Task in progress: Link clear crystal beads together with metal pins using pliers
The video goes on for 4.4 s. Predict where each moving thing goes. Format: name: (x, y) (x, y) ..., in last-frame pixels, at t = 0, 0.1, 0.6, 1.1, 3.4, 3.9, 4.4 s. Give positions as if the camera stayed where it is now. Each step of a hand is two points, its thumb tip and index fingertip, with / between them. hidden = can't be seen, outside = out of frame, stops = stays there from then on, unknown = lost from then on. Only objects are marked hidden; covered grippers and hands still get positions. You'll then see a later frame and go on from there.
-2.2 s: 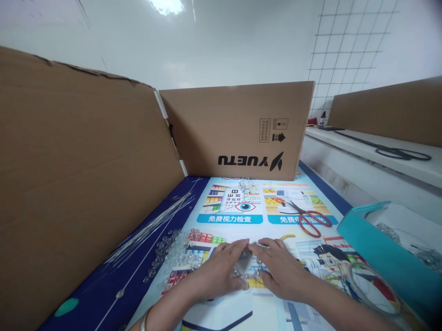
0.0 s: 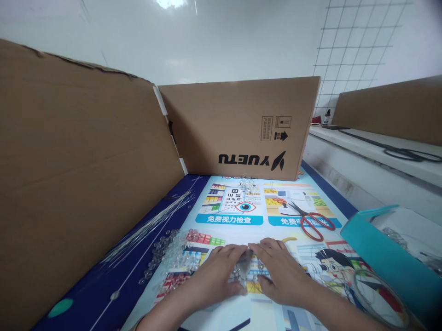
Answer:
linked crystal bead and wire piece: (246, 267) (246, 267) (249, 270) (255, 275) (250, 268) stops
left hand: (240, 294)/(251, 251) (241, 295)/(251, 251) (239, 294)/(256, 257) (260, 328)/(267, 282) unknown
right hand: (265, 280)/(251, 247) (265, 281)/(251, 247) (267, 288)/(254, 253) (270, 287)/(255, 258) (276, 256)/(261, 244) (286, 236)/(276, 229) (276, 216)/(270, 220)

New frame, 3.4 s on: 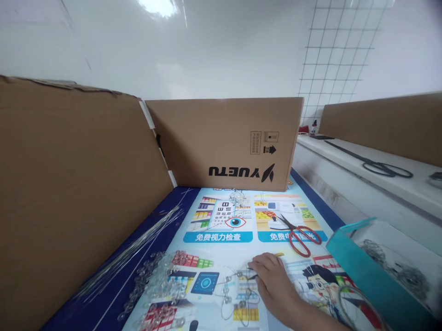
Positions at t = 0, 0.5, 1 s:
right hand: (262, 278)/(248, 266) (272, 256)/(262, 248) (262, 237)/(257, 240)

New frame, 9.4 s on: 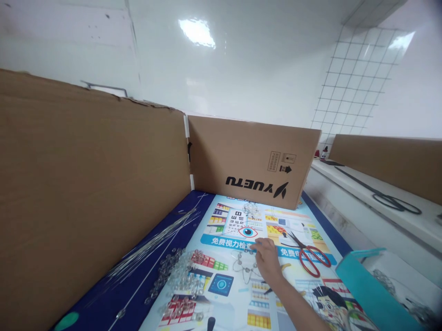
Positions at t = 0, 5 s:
right hand: (261, 254)/(250, 248) (265, 271)/(260, 259)

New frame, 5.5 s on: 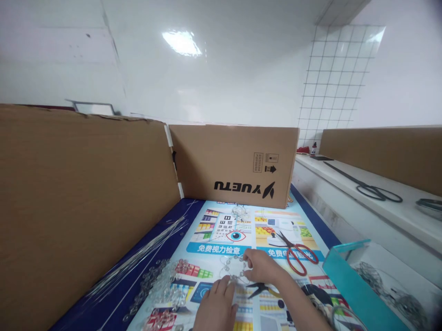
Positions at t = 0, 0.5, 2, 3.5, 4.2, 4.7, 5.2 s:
left hand: (230, 306)/(236, 285) (231, 302)/(234, 284) (226, 293)/(231, 280) (225, 291)/(230, 279) (223, 293)/(229, 279) (224, 292)/(230, 279) (224, 289)/(228, 275)

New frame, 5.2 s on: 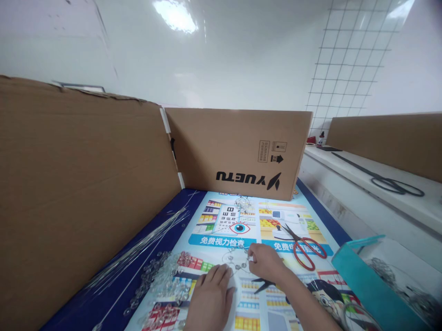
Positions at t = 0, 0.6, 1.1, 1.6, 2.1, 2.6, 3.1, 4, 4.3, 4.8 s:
left hand: (230, 285)/(234, 269) (230, 282)/(232, 266) (235, 282)/(239, 266) (235, 271)/(242, 269) (229, 269)/(239, 265) (230, 268)/(237, 267) (236, 269)/(239, 265) (239, 270)/(240, 259) (234, 270)/(239, 259) (233, 272)/(235, 253)

